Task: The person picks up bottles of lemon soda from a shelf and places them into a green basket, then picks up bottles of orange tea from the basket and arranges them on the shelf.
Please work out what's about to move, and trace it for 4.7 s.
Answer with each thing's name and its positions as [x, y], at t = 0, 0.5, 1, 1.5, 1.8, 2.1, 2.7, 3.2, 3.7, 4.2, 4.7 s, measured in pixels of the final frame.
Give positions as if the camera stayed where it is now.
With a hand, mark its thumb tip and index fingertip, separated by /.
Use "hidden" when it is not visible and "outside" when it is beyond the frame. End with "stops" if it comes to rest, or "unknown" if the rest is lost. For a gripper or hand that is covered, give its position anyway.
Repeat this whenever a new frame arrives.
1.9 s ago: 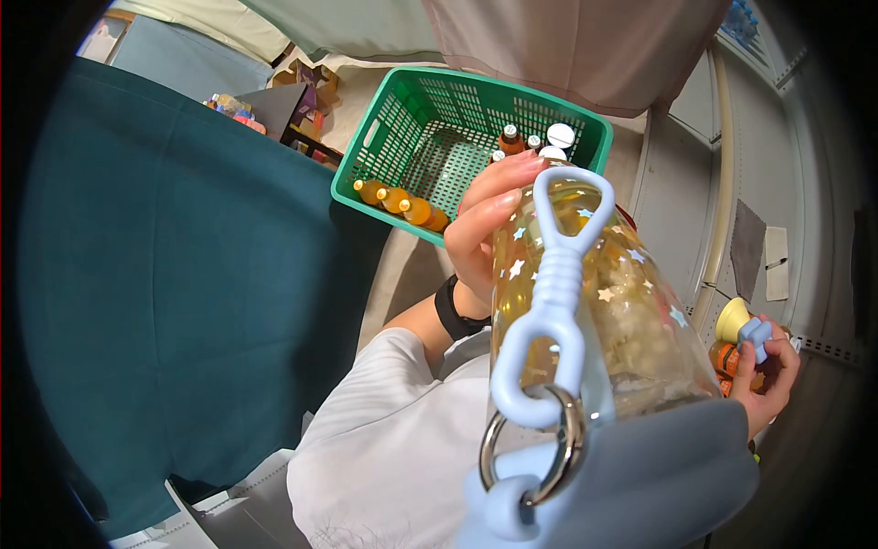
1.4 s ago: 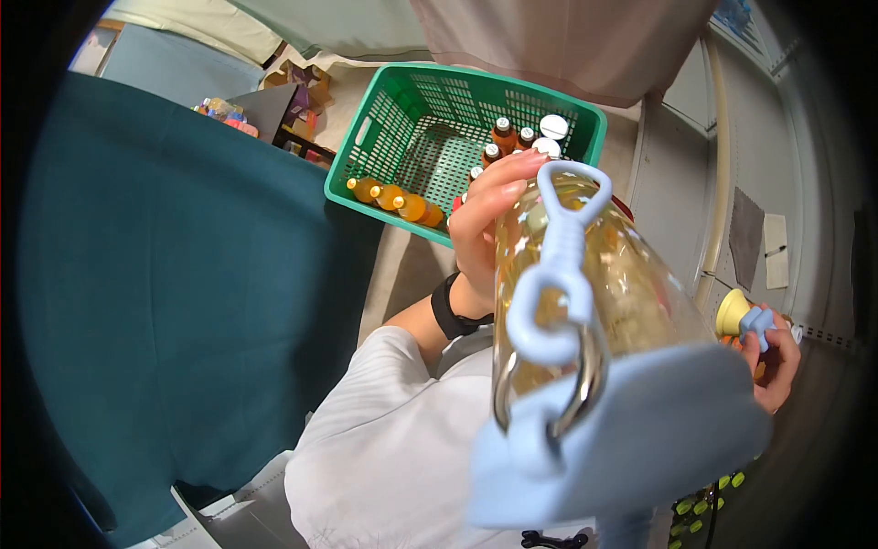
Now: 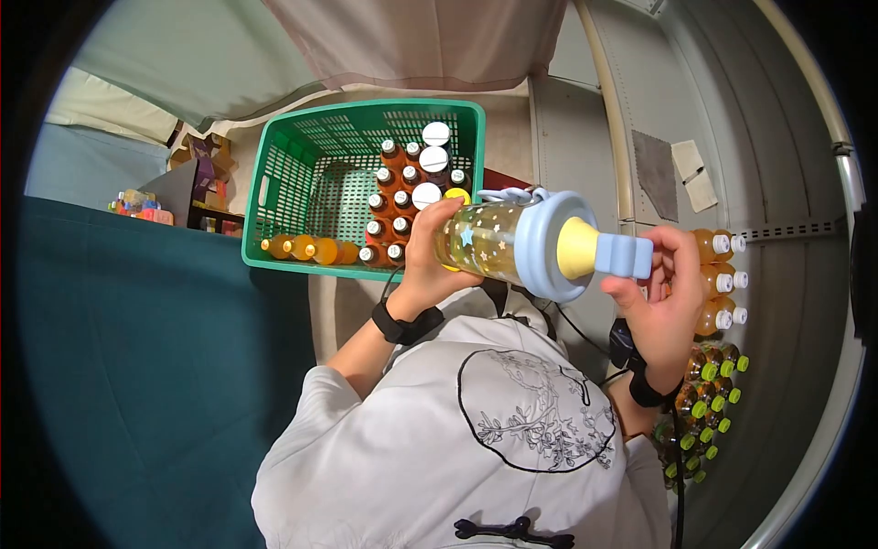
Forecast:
clear star-patterned tumbler with blue rim: [510, 243] [504, 238] [517, 247] [545, 241] [563, 216] [615, 41] hidden hidden hidden hidden hidden
yellow tumbler cap with blue star: [604, 253] [597, 239] [607, 258] [637, 255] [615, 219] outside hidden hidden hidden hidden hidden
left hand: [482, 263]/[457, 204] [477, 261]/[457, 204] [484, 268]/[472, 207] [508, 266]/[500, 201] [535, 254]/[522, 183] [603, 137]/[577, 69] unknown
right hand: [613, 272]/[648, 215] [610, 279]/[640, 209] [599, 291]/[642, 223] [621, 271]/[662, 239] [660, 272]/[700, 223] [685, 301]/[712, 271] [698, 413]/[712, 401] [682, 440]/[690, 430] [692, 418]/[699, 409] [686, 418]/[691, 410] [662, 400]/[669, 394]

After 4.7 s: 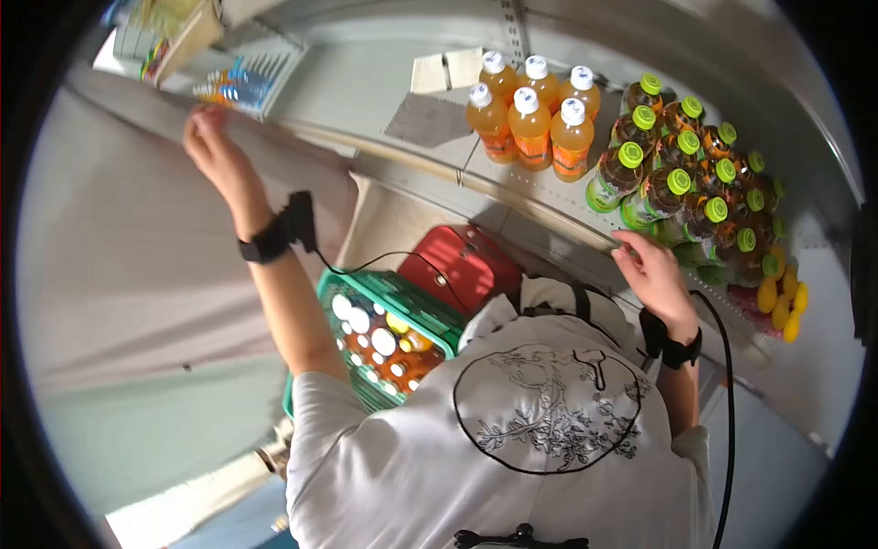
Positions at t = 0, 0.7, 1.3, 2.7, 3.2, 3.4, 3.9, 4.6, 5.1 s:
orange tea bottle with white cap: [413, 400] [413, 400] [413, 400] [413, 400] [413, 400] [413, 400] [412, 398] [416, 396] [383, 420]
left hand: [202, 120]/[208, 108] [363, 452]/[367, 447] [359, 437]/[363, 433] [382, 444]/[384, 441] [355, 424]/[359, 421] [362, 417]/[366, 415] [393, 408]/[399, 407] [402, 404]/[407, 399] [353, 436]/[358, 430]
right hand: [618, 254]/[620, 236] [435, 344]/[424, 329] [414, 410]/[406, 392] [387, 396]/[391, 394] [377, 371]/[382, 370] [386, 373]/[390, 372] [388, 394]/[394, 393] [395, 404]/[400, 406] [360, 426]/[364, 423]

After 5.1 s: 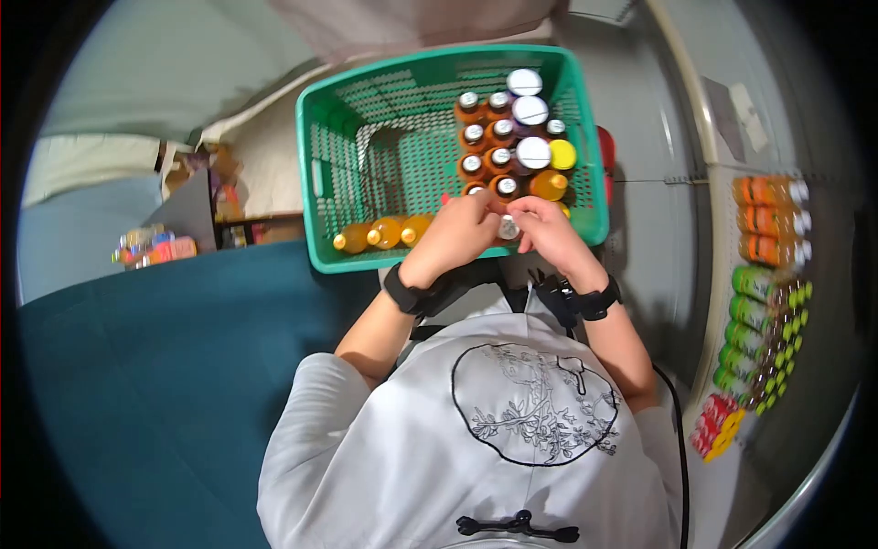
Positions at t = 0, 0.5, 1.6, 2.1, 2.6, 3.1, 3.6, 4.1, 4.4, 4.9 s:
orange tea bottle with white cap: [505, 229] [619, 371] outside outside outside outside outside outside outside outside
left hand: [494, 217]/[496, 215] [640, 369]/[636, 372] outside unknown
right hand: [514, 215]/[507, 214] [647, 383]/[639, 377] outside unknown

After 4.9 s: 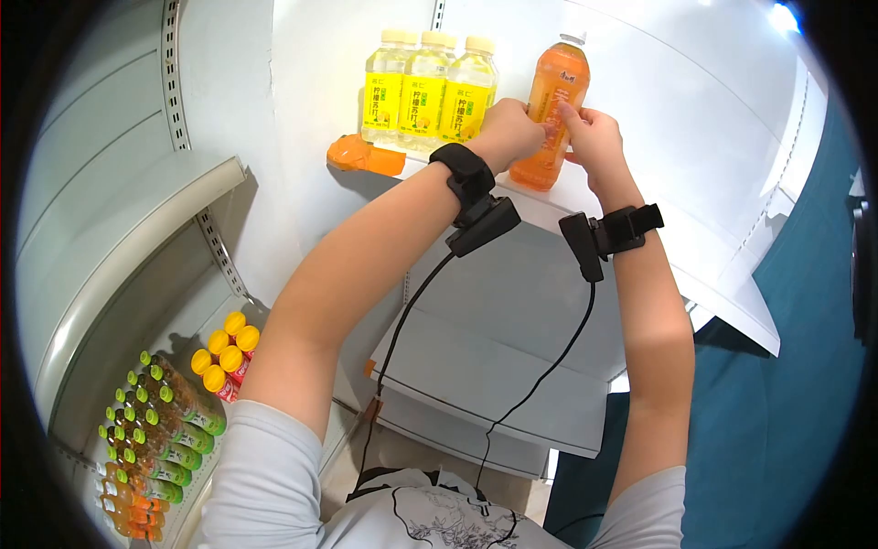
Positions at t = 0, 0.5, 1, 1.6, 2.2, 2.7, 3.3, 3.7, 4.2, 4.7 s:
orange tea bottle with white cap: [551, 113] [547, 107] [544, 103] [542, 103] [538, 100] [540, 93] [531, 117] [531, 117] [531, 117] hidden
left hand: [554, 129]/[534, 128] [545, 126]/[527, 120] [545, 119]/[526, 115] [538, 117]/[524, 116] [541, 114]/[525, 118] [543, 140]/[528, 130] [394, 371]/[380, 354] [309, 461]/[300, 440] [215, 547]/[213, 528] unknown
right hand: [562, 106]/[562, 119] [553, 102]/[560, 113] [550, 100]/[558, 113] [544, 98]/[555, 111] [540, 95]/[552, 107] [582, 130]/[575, 133] [461, 347]/[445, 347] [355, 420]/[343, 423] [255, 515]/[252, 510] outside

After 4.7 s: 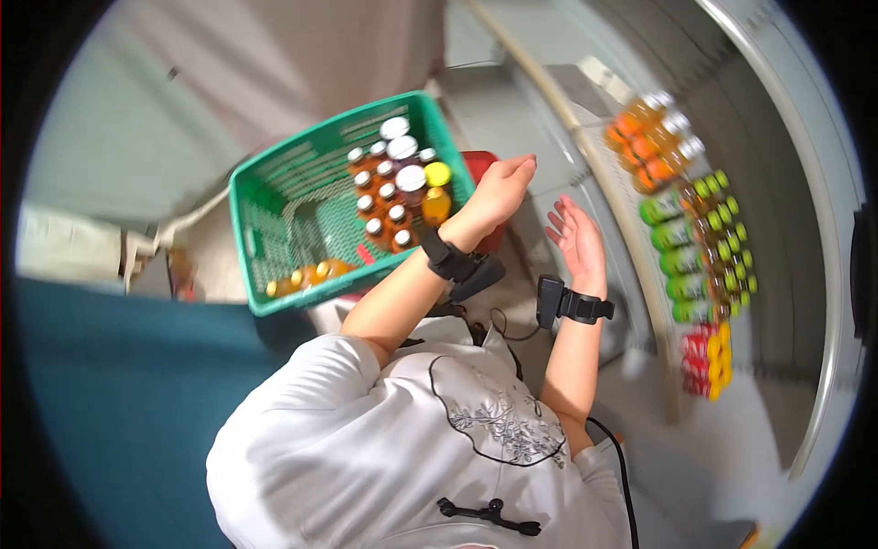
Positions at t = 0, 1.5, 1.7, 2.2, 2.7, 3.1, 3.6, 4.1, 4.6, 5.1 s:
orange tea bottle with white cap: [376, 231] [369, 224] [368, 221] [372, 228] [356, 213] [367, 172] [581, 202] [726, 337] [683, 514] outside
left hand: [533, 165]/[533, 161] [364, 242]/[364, 235] [362, 234]/[363, 223] [378, 244]/[373, 225] [364, 235]/[360, 211] [375, 197]/[370, 162] [572, 216]/[567, 176] [701, 333]/[715, 309] [675, 507]/[690, 491] outside
right hand: [572, 205]/[562, 199] [378, 214]/[382, 228] [375, 208]/[382, 227] [379, 218]/[383, 231] [379, 216]/[371, 209] [406, 176]/[392, 164] [615, 214]/[595, 191] [715, 357]/[714, 342] [667, 526]/[674, 515] outside

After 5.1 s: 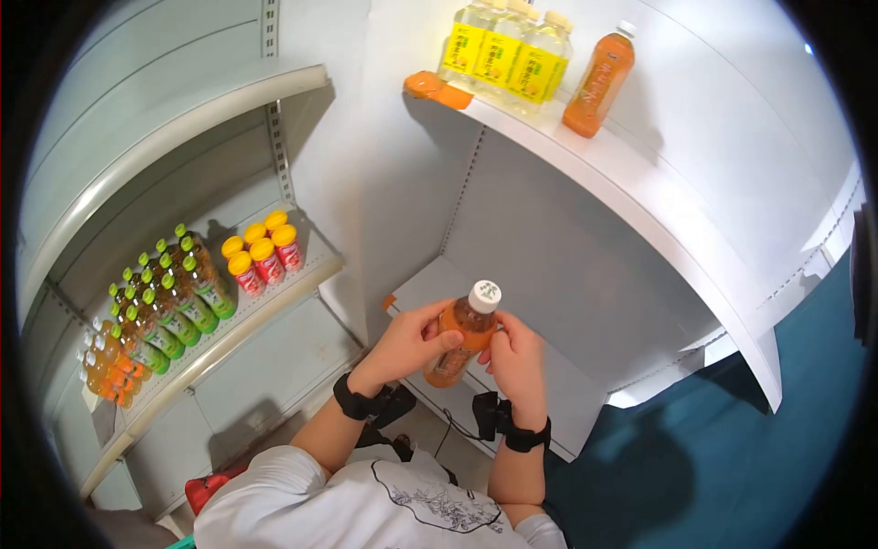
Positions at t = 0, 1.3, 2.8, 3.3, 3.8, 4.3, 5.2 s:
orange tea bottle with white cap: [462, 336] [611, 100] [615, 90] [611, 88] [595, 93] stops
left hand: [463, 338]/[458, 300] [619, 34]/[591, 61] [583, 99]/[564, 98] [567, 109]/[556, 101] [465, 183]/[475, 183] [384, 343]/[382, 348] [247, 497]/[251, 495]
right hand: [499, 335]/[486, 317] [652, 57]/[639, 71] [601, 100]/[597, 121] [605, 107]/[596, 128] [576, 229]/[560, 222] [456, 337]/[448, 336] [272, 466]/[271, 469]

